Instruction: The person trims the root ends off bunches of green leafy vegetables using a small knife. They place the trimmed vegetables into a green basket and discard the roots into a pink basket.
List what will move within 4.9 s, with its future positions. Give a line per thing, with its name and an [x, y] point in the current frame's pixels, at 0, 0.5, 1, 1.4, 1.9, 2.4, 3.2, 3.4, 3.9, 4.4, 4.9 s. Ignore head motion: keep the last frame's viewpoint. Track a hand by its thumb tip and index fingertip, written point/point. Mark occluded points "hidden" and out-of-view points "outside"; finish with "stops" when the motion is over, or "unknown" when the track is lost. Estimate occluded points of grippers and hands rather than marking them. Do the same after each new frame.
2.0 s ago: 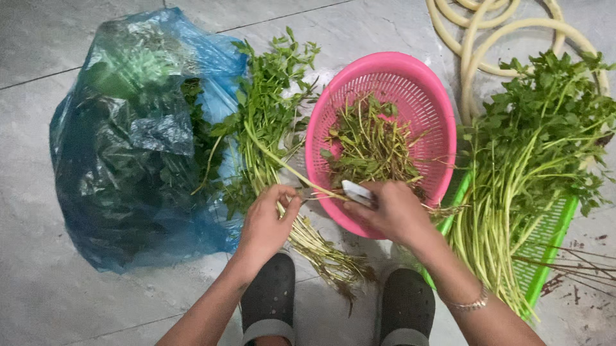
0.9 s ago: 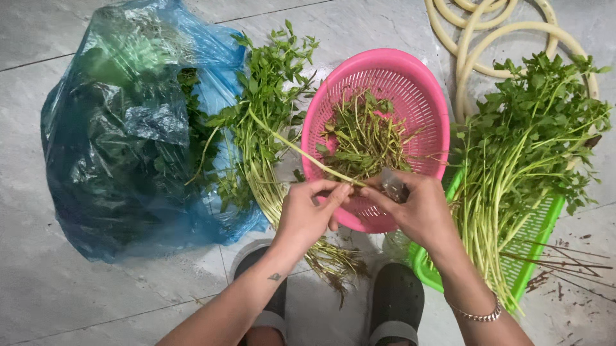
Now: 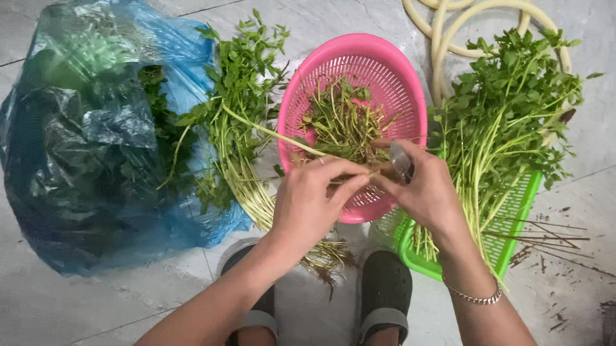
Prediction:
small knife: [400, 161] [402, 162] [398, 166] [445, 149] [345, 179] [357, 187] [378, 201] [390, 202] [419, 220] [431, 236] [506, 268]
thick leafy stalk: [268, 132] [267, 128] [257, 137] [228, 141] [252, 150] [263, 145] [280, 61] [305, 49] [347, 60] [346, 93] [340, 90]
left hand: [364, 177]/[369, 170] [355, 165]/[360, 159] [347, 168]/[346, 169] [300, 164]/[304, 157] [317, 213]/[328, 209] [226, 150]/[255, 163] [300, 73]/[313, 46] [339, 91]/[354, 75] [400, 87]/[406, 48] [399, 110]/[426, 53] [403, 81]/[409, 30]
right hand: [365, 185]/[368, 151] [370, 182]/[369, 149] [357, 180]/[359, 148] [386, 143]/[388, 126] [317, 192]/[320, 206] [293, 186]/[293, 189] [338, 209]/[333, 201] [348, 210]/[340, 202] [384, 220]/[382, 211] [398, 236]/[396, 224] [464, 258]/[459, 244]

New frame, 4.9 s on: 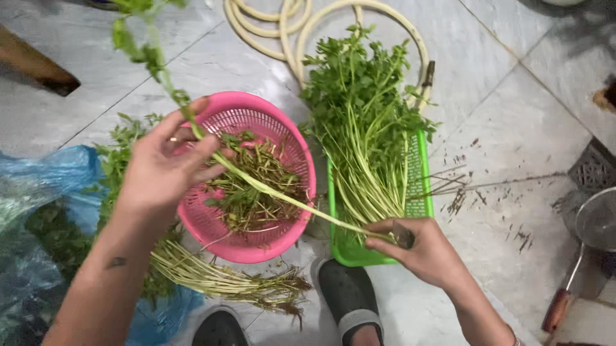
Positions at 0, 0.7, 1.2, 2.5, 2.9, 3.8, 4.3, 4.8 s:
small knife: [402, 235] [413, 225] [449, 248] [406, 208] [422, 225] [380, 209] [347, 200] [350, 194]
thick leafy stalk: [212, 152] [215, 147] [331, 149] [366, 165] hidden hidden hidden hidden
left hand: [215, 144]/[208, 101] [229, 134]/[219, 92] [351, 135]/[350, 109] [240, 287]/[248, 270] [228, 306]/[239, 292] [227, 320]/[238, 308] [246, 315]/[254, 308] [257, 314]/[263, 307]
right hand: [366, 244]/[362, 232] [375, 237]/[372, 213] [420, 247]/[420, 240] [399, 214]/[413, 225] [409, 242]/[434, 247] [364, 224]/[365, 210] [340, 217]/[341, 170] [331, 203]/[335, 192]

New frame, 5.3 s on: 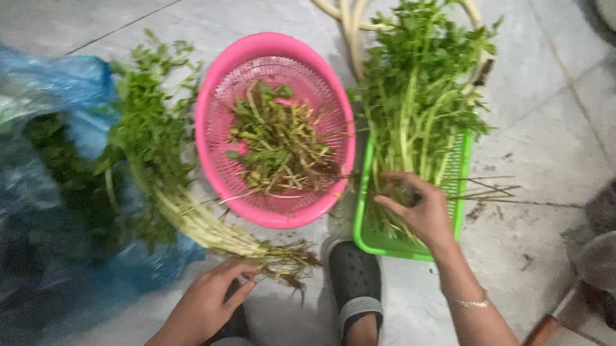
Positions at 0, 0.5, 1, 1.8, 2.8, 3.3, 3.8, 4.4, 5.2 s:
small knife: [409, 195] [325, 228] [257, 254] [301, 240] [267, 261] [282, 271] [292, 271] [303, 274] [256, 243]
slender leafy stalk: hidden hidden hidden hidden [204, 223] [212, 232] [221, 231] [228, 224] [220, 235]
left hand: [252, 287]/[258, 274] [223, 272]/[226, 281] [219, 275]/[224, 276] [220, 265]/[227, 265] [222, 278]/[237, 262] [198, 262]/[196, 248] [192, 234]/[211, 229] [191, 234]/[203, 229] [259, 293]/[270, 292]
right hand: [374, 199]/[382, 178] [269, 283]/[269, 270] [269, 265]/[252, 235] [271, 249]/[270, 250] [259, 279]/[253, 254] [260, 287]/[261, 289] [259, 293]/[265, 299] [273, 287]/[276, 293] [228, 266]/[234, 270]

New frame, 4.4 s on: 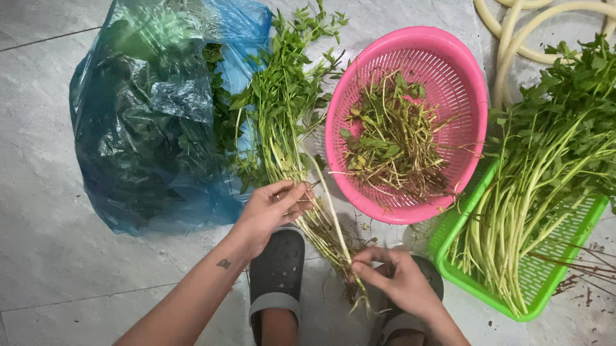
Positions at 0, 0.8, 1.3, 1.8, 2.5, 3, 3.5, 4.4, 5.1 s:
small knife: [387, 266] [355, 219] [391, 229] [381, 212] [469, 198] [470, 226] [449, 233] [506, 219] [516, 163]
slender leafy stalk: [325, 192] [316, 199] [329, 200] [334, 208] [414, 200] [407, 210] [402, 219] [451, 184] [449, 141]
thin pale stalk with few leaves: hidden hidden hidden hidden hidden hidden [349, 172] [363, 144] hidden
left hand: [305, 188]/[311, 187] [345, 265]/[351, 268] [355, 264]/[356, 264] [373, 296]/[374, 297] [399, 275]/[398, 277] [342, 185]/[337, 173] [339, 177]/[341, 173] [358, 194]/[339, 194] [418, 132]/[418, 124]
right hand: [354, 266]/[353, 272] [324, 229]/[326, 235] [346, 235]/[344, 238] [340, 217]/[343, 234] [417, 191]/[415, 209] [414, 219]/[409, 227] [409, 232]/[400, 225] [461, 201]/[434, 208] [461, 142]/[442, 140]

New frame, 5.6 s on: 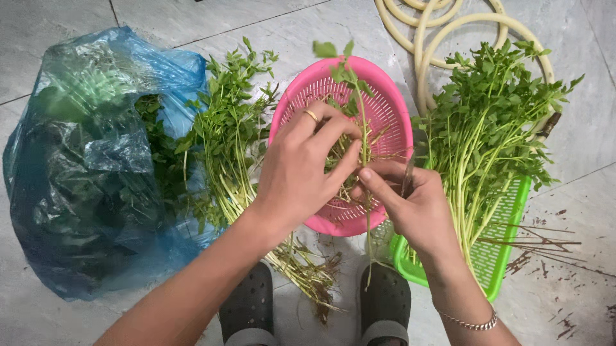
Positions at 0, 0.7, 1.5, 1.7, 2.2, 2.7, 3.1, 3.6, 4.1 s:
small knife: [407, 178] [426, 168] [447, 138] [462, 144] outside [519, 242] [377, 202] [347, 190] [380, 200]
slender leafy stalk: [365, 159] [383, 148] [413, 114] [431, 116] [578, 188] hidden hidden hidden hidden
thin pale stalk with few leaves: hidden hidden [346, 199] [352, 192] [324, 182] [301, 175] [310, 174] [329, 174] [350, 193]
small leafy sprig: hidden hidden [294, 167] [295, 167] [290, 172] [286, 176] [294, 179] [299, 193] [281, 196]
left hand: [356, 140]/[354, 136] [342, 134]/[340, 137] [368, 183]/[369, 178] [360, 165]/[369, 164] [336, 172]/[338, 119] [282, 198]/[279, 194] [305, 205]/[293, 204] [317, 217]/[302, 215] [273, 205]/[267, 209]
right hand: [362, 173]/[353, 172] [382, 154]/[369, 154] [418, 107]/[409, 103] [430, 112]/[424, 107] [569, 194]/[551, 200] [490, 236]/[492, 231] [347, 208]/[350, 210] [310, 200]/[319, 197] [340, 202]/[341, 197]

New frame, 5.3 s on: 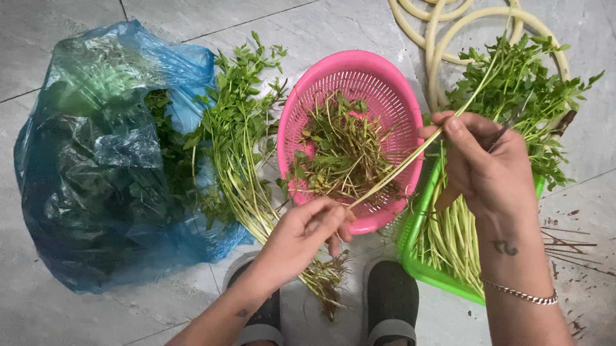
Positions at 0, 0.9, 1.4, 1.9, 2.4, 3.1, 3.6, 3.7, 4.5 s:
small knife: [486, 146] [541, 134] [545, 136] outside [564, 211] [447, 231] [376, 221] [379, 213] [432, 215]
thin pale stalk with few leaves: [438, 133] [469, 132] [475, 131] outside [538, 195] hidden hidden hidden hidden
small leafy sprig: [292, 187] [294, 186] [295, 183] [322, 164] [305, 177] [294, 190] [308, 201] [326, 204] [384, 213]
left hand: [342, 216]/[351, 224] [332, 221]/[348, 229] [343, 223]/[346, 221] [346, 185]/[352, 177] [299, 195]/[290, 196] [299, 232]/[296, 223] [317, 227]/[316, 222] [332, 233]/[329, 226] [369, 267]/[374, 265]
right hand: [449, 121]/[432, 121] [501, 107]/[483, 107] [502, 110]/[484, 111] outside [531, 209]/[543, 228] [405, 233]/[404, 227] [339, 230]/[338, 223] [341, 220]/[336, 219] [390, 202]/[387, 203]

